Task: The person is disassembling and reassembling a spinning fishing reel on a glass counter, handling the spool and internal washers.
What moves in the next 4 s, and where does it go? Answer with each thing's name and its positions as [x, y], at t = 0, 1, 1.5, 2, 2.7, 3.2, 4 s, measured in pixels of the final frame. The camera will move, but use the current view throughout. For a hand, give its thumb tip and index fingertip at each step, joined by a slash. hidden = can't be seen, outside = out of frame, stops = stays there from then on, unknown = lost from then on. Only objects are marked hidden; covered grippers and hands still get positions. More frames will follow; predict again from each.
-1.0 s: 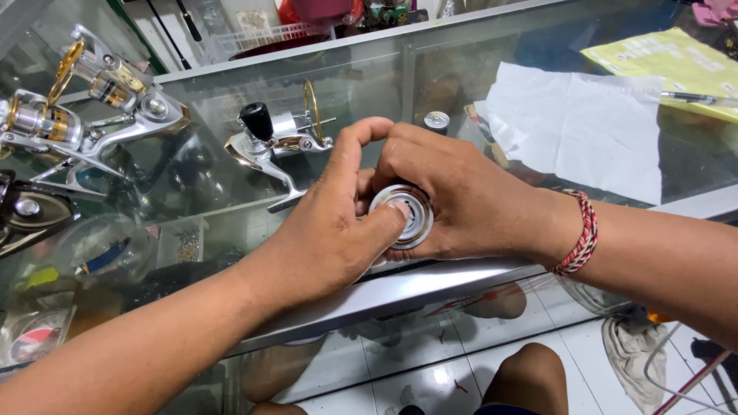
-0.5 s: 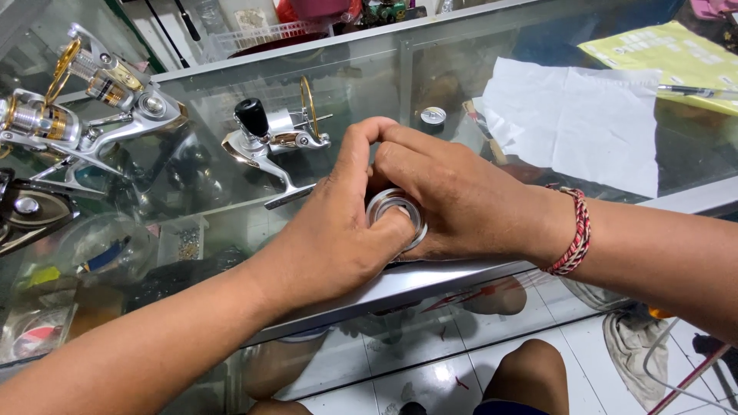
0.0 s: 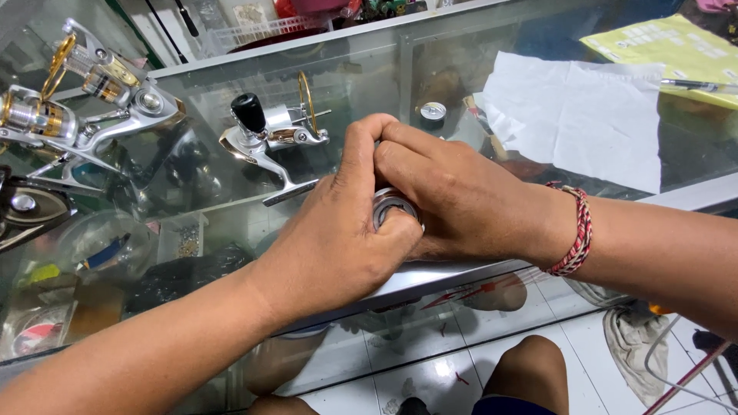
silver and gold reel spool: [395, 212] [402, 191] [394, 182] [398, 188] [405, 196] [404, 199] [403, 207]
left hand: [394, 218]/[401, 138] [386, 182]/[385, 138] [374, 206]/[377, 185] [383, 226]/[385, 195] [396, 222]/[398, 195] [386, 197]/[381, 135] [405, 203]/[400, 120]
right hand: [367, 229]/[370, 189] [373, 245]/[378, 184] [374, 232]/[376, 184] [371, 232]/[386, 172] [372, 235]/[380, 199] [379, 223]/[381, 191] [382, 231]/[364, 199]

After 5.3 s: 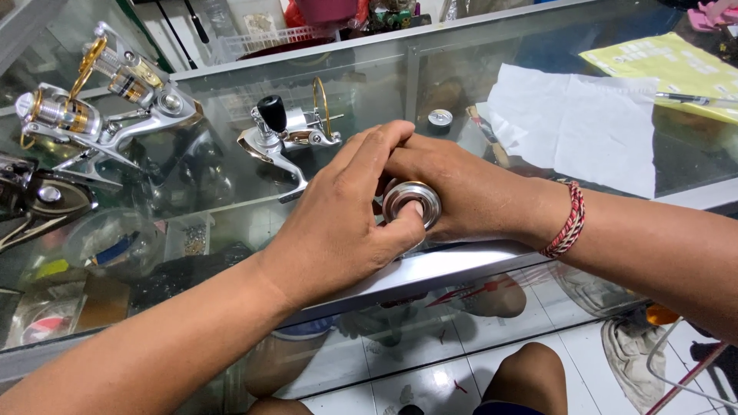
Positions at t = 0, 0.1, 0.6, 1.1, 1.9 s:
silver and gold reel spool: [411, 205] [414, 205] [437, 169] [418, 177] [404, 105]
left hand: [408, 209]/[411, 134] [413, 207]/[413, 131] [386, 178]/[397, 161] [437, 225]/[414, 159] [269, 94]/[259, 60]
right hand: [392, 227]/[368, 194] [394, 229]/[372, 193] [408, 206]/[407, 144] [413, 227]/[385, 86] [404, 133]/[413, 84]

